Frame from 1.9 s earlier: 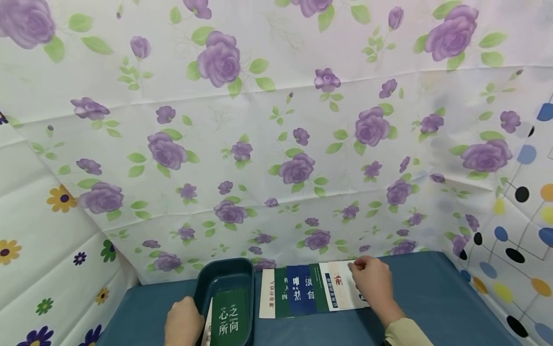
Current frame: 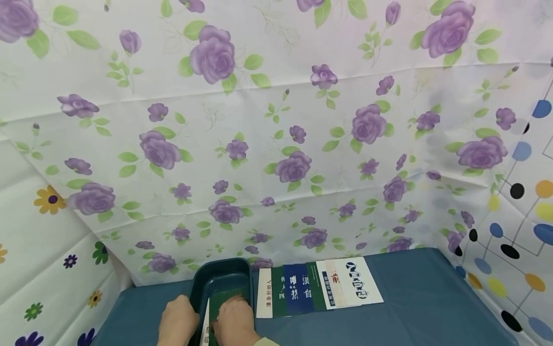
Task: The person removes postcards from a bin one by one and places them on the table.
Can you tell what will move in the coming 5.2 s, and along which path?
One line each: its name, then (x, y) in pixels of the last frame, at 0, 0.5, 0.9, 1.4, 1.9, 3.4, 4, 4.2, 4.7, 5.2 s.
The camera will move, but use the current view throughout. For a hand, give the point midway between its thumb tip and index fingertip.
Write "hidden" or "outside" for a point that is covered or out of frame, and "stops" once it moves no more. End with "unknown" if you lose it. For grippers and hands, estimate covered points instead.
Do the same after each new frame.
green postcard with four large white characters: (219, 309) (219, 309) (217, 310) (213, 314) (214, 314) (224, 308) (249, 288) (263, 279) (294, 265) (331, 255)
right hand: (222, 310) (225, 311) (224, 314) (223, 308) (225, 302) (233, 292) (253, 273) (268, 271) (299, 259) (337, 252)

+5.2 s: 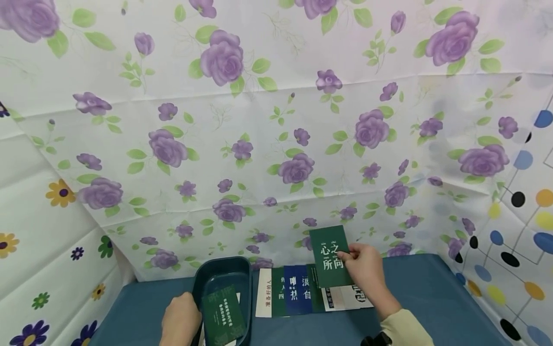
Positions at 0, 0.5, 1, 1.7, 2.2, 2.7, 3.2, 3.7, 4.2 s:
green postcard with four large white characters: (331, 257) (364, 256) (369, 274) (370, 279) (369, 280) (368, 280) stops
right hand: (337, 254) (370, 249) (374, 264) (372, 273) (372, 276) (373, 275) (372, 275) (372, 271) (343, 250)

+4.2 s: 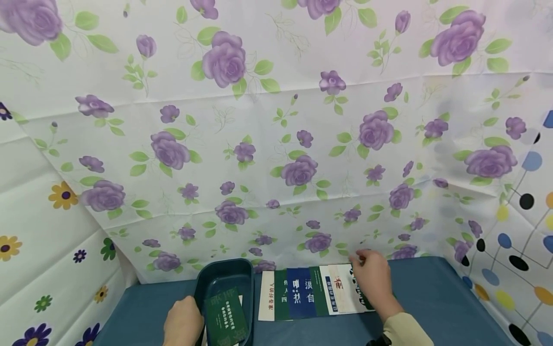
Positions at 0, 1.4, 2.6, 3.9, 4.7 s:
green postcard with small white text columns: (226, 318) (226, 318) (215, 317) (216, 312) (223, 309)
right hand: (347, 253) (217, 303) (225, 314) (226, 313) unknown

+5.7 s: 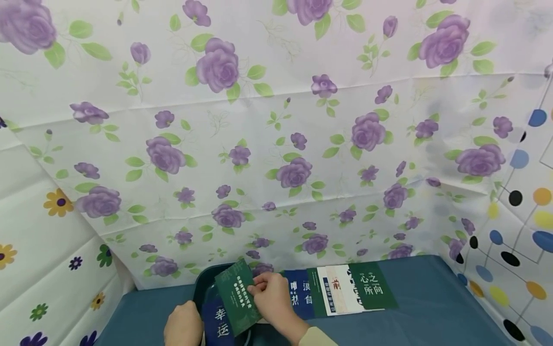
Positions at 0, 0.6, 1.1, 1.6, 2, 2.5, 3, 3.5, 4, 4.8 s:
green postcard with small white text columns: (240, 297) (279, 277) (311, 271) (341, 261) (369, 260) (384, 275) (381, 279) stops
right hand: (247, 281) (286, 267) (316, 261) (349, 256) (377, 257) (391, 271) (388, 279) stops

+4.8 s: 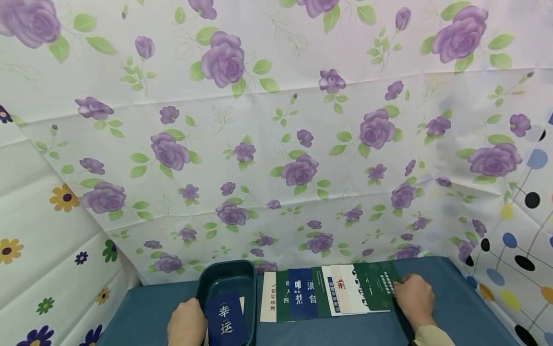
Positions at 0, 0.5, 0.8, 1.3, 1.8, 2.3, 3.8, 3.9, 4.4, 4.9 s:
blue postcard with two large white characters: (226, 319) (226, 319) (226, 319) (226, 319) (226, 319) (226, 319) (215, 314) stops
right hand: (392, 282) (392, 282) (393, 281) (388, 269) (352, 260) (309, 266) (225, 309) (226, 310) (228, 314) (227, 317)

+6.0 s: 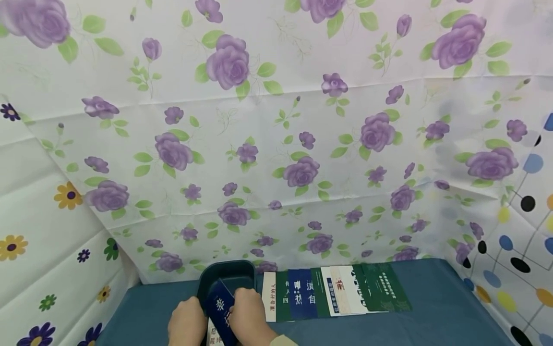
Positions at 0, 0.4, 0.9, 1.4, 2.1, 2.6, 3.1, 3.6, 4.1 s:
blue postcard with two large white characters: (222, 311) (228, 299) (262, 278) (311, 269) (386, 263) (404, 275) (398, 280) (397, 284) (397, 285)
right hand: (231, 302) (237, 288) (270, 270) (318, 263) (393, 261) (413, 269) (405, 273) (403, 281) (402, 282)

